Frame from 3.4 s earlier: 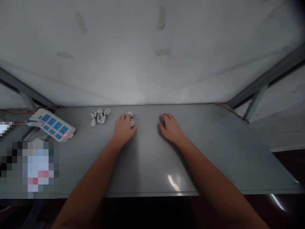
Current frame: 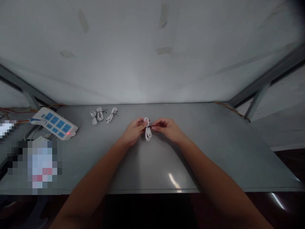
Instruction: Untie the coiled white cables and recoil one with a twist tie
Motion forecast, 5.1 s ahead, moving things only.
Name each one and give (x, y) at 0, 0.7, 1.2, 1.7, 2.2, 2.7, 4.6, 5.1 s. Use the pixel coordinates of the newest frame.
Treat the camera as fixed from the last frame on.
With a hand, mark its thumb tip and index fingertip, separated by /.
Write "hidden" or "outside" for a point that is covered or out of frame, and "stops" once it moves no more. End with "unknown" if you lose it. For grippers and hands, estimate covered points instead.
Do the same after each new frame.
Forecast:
coiled white cable: (148, 129) (146, 128) (148, 134) (145, 127) (145, 124) (148, 126) (145, 125) (151, 124)
black twist tie: (151, 126) (150, 125) (152, 129) (149, 127) (150, 123) (152, 126) hidden (191, 130)
left hand: (150, 121)/(150, 122) (148, 119)/(146, 122) (155, 127)/(152, 131) (148, 119)/(145, 121) (148, 119)/(142, 118) (152, 121)/(147, 120) (144, 118)/(140, 118) (145, 120)/(142, 120)
right hand: (152, 129)/(153, 127) (153, 127)/(156, 124) (153, 128)/(158, 124) (153, 126)/(158, 123) (153, 127)/(157, 122) (153, 129)/(152, 126) unknown

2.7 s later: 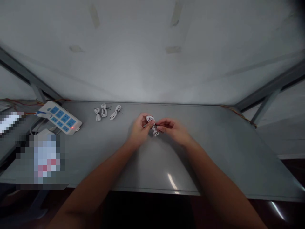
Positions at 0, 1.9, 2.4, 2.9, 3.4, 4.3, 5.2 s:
coiled white cable: (115, 113) (115, 113) (115, 113) (118, 109) (153, 121) (156, 125) (157, 123)
coiled white cable: (152, 125) (149, 124) (155, 123) (183, 111) stops
black twist tie: (119, 111) (119, 111) (119, 111) (122, 111) (157, 119) (158, 122) (159, 121)
black twist tie: (156, 125) hidden (197, 132) stops
left hand: (156, 120)/(151, 118) (147, 117)/(144, 116) (148, 118)/(145, 119) (120, 116)/(117, 111) (151, 123)/(152, 121) (153, 120)/(150, 115) (151, 121)/(156, 117)

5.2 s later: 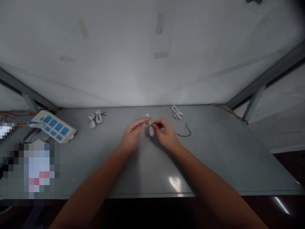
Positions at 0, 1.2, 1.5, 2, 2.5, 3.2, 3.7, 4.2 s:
coiled white cable: (150, 126) (146, 132) (150, 122) (153, 129) (151, 131) (150, 136) (148, 132) (170, 113)
black twist tie: (152, 125) (150, 128) (154, 123) (154, 120) (155, 127) (171, 123) (183, 136) (183, 136)
left hand: (145, 124)/(150, 120) (149, 126)/(151, 128) (144, 119)/(144, 116) (156, 133)/(154, 124) (152, 126)/(153, 124) (156, 132)/(157, 131) (151, 128)/(150, 131) (113, 119)/(108, 113)
right hand: (153, 124)/(154, 126) (153, 126)/(154, 130) (155, 124)/(156, 127) (154, 122)/(155, 125) (154, 123)/(157, 126) (177, 118)/(177, 120) (154, 133)/(150, 125) (171, 118)/(171, 115)

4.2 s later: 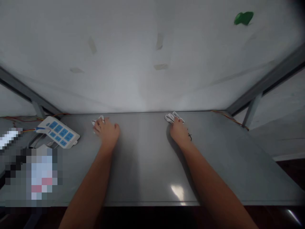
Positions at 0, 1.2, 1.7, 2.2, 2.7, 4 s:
coiled white cable: (101, 120) (148, 131) (148, 134) (148, 133) (149, 136) (150, 138)
left hand: (115, 124)/(110, 119) (149, 138)/(154, 134) (151, 133)/(155, 133) (150, 132)/(151, 132) (149, 132)/(150, 130) (155, 136)/(157, 142)
right hand: (172, 124)/(171, 120) (153, 130)/(153, 131) (153, 129)/(154, 130) (154, 133)/(154, 134) (152, 132)/(152, 132) (154, 131)/(157, 134)

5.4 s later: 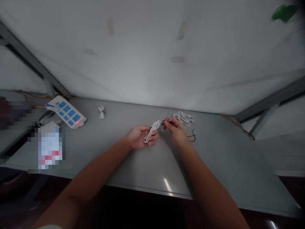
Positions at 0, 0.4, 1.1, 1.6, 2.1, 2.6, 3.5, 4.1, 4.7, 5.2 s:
coiled white cable: (152, 131) (138, 126) (148, 123) (146, 120) (141, 114) (144, 115) (176, 118) (180, 118) stops
coiled white cable: (102, 112) (102, 112) (102, 112) (102, 112) (102, 112) (102, 112) (114, 109) (156, 123) (154, 126) (152, 129)
black twist tie: (163, 123) (159, 127) (155, 127) (157, 124) (156, 122) (187, 138) stops
black twist tie: (102, 112) (102, 112) (102, 112) (102, 112) (102, 112) (102, 112) (133, 118) (157, 123) (157, 126) (153, 128)
left hand: (154, 129)/(152, 134) (151, 117)/(145, 127) (155, 129)/(154, 128) (148, 125)/(144, 130) (141, 120)/(137, 126) (143, 120)/(141, 124) (116, 114)/(116, 110) (152, 129)/(157, 126) (154, 128)/(158, 124) (153, 122)/(152, 120)
right hand: (164, 122)/(165, 124) (170, 120)/(174, 122) (163, 122)/(164, 120) (164, 122)/(164, 122) (167, 122)/(169, 125) (189, 123)/(190, 123) (176, 122)/(177, 118) (156, 122)/(159, 124) (156, 124)/(158, 125) (156, 128)/(155, 129)

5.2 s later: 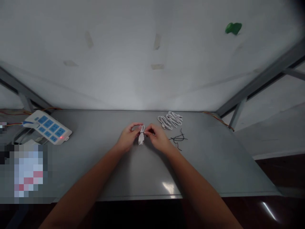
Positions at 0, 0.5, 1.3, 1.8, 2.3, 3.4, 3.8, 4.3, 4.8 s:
coiled white cable: (142, 134) (147, 126) (146, 129) (143, 131) (145, 130) (136, 126) stops
black twist tie: (142, 133) (148, 127) (149, 131) (146, 130) (151, 128) (146, 130) (145, 125) (146, 132) (158, 128)
left hand: (142, 126)/(142, 125) (151, 136)/(151, 136) (152, 137)/(149, 130) (146, 130)/(146, 134) (147, 132)/(147, 135) (145, 128)/(140, 134) (143, 131)/(139, 135) (141, 131)/(139, 137) (138, 129)/(137, 132)
right hand: (146, 132)/(145, 133) (152, 127)/(151, 128) (151, 129)/(150, 129) (150, 128)/(150, 130) (152, 128)/(152, 129) (155, 124)/(158, 126) (159, 121)/(161, 121) (153, 133)/(150, 135) (166, 129)/(164, 131)

